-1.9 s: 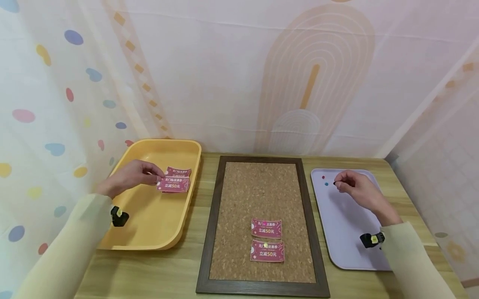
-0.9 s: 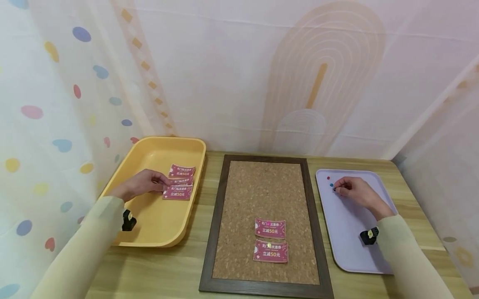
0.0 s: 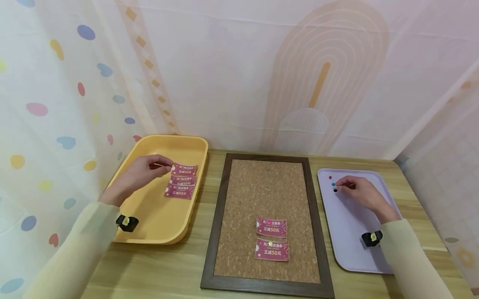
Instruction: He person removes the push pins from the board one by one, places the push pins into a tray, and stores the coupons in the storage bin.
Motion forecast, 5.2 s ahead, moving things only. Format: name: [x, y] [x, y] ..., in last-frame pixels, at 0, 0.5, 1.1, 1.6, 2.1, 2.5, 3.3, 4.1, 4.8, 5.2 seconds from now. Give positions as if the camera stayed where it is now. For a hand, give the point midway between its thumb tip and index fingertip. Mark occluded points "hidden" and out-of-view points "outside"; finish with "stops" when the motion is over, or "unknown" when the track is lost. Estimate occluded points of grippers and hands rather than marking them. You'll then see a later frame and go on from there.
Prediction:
left hand: [162, 168] [184, 172] [208, 184] [227, 194] [239, 206] [244, 211] [247, 214] [249, 218] stops
right hand: [325, 186] [319, 185] [309, 189] [294, 195] [279, 204] [270, 208] [259, 216] [260, 219] stops

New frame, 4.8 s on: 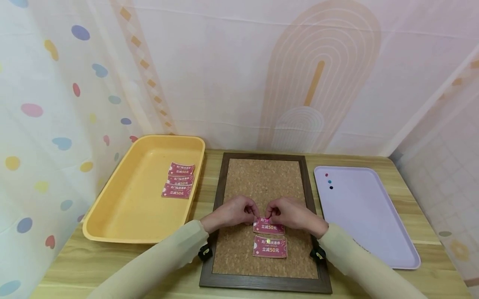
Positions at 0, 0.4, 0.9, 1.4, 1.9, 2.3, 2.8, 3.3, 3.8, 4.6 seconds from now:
pink push pin: [268, 219] [269, 219] [268, 219] [269, 218] [269, 219] [269, 219] [269, 219] [269, 219] [273, 218] [288, 200]
left hand: [246, 218] [246, 218] [246, 218] [246, 218] [246, 219] [246, 218] [246, 218] [246, 218] [246, 218] [242, 209]
right hand: [258, 218] [258, 218] [258, 219] [258, 219] [258, 219] [258, 219] [258, 219] [258, 219] [261, 215] [278, 199]

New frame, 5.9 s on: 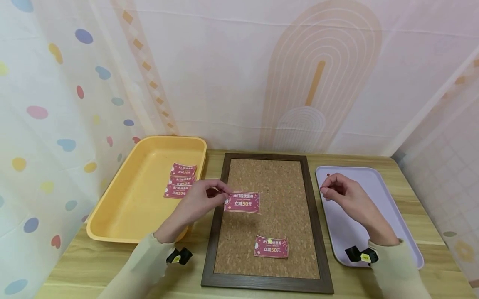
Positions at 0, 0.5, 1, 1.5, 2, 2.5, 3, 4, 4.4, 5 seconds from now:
pink coupon: [242, 202] [217, 195] [199, 196] [178, 189] [175, 186] [178, 188] [178, 195] stops
pink push pin: [320, 189] [334, 189] [340, 186] [345, 185] [346, 181] [342, 184] [338, 188] [337, 193] stops
left hand: [218, 195] [194, 190] [176, 191] [158, 184] [154, 180] [159, 182] [159, 188] [159, 189] [157, 177] [173, 169]
right hand: [310, 190] [322, 190] [329, 188] [334, 186] [335, 183] [330, 185] [327, 189] [326, 193] [325, 192] [326, 186]

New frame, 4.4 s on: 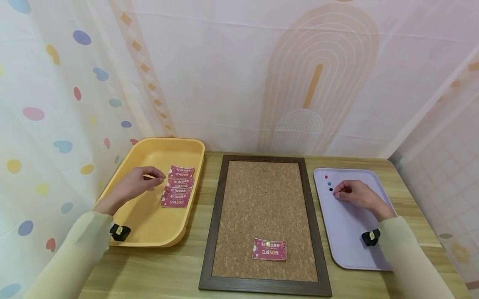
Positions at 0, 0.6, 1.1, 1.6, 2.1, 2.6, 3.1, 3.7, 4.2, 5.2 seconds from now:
left hand: [155, 179] [171, 172] [190, 181] [209, 194] [226, 207] [231, 221] [236, 235] [243, 235] [248, 238] [247, 241]
right hand: [323, 194] [324, 188] [319, 190] [309, 197] [292, 206] [278, 216] [267, 227] [260, 235] [258, 240] [259, 243]

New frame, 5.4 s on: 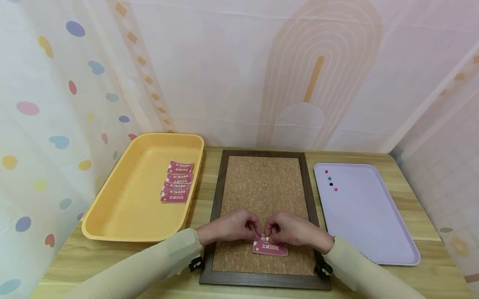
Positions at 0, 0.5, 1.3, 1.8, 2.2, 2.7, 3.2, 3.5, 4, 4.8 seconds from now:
pink coupon: [269, 245] [270, 246] [270, 245] [269, 245] [267, 243] [261, 234] [253, 224] [241, 214] [214, 199] [179, 193]
yellow push pin: [267, 238] [267, 238] [268, 237] [271, 236] [278, 228] [282, 216] [292, 205] [301, 198] [317, 192] [330, 190]
left hand: [245, 236] [245, 237] [245, 236] [245, 236] [246, 233] [238, 224] [229, 214] [217, 205] [189, 192] [156, 186]
right hand: [259, 238] [260, 238] [260, 238] [262, 235] [267, 226] [273, 214] [282, 206] [291, 199] [306, 193] [318, 191]

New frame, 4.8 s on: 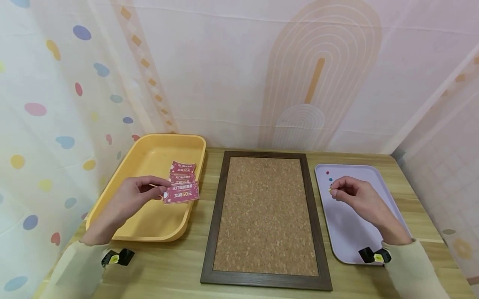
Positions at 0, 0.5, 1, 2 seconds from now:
pink coupon: [181, 193] [173, 199] [172, 207] [174, 206]
left hand: [158, 186] [153, 192] [156, 198] [156, 199]

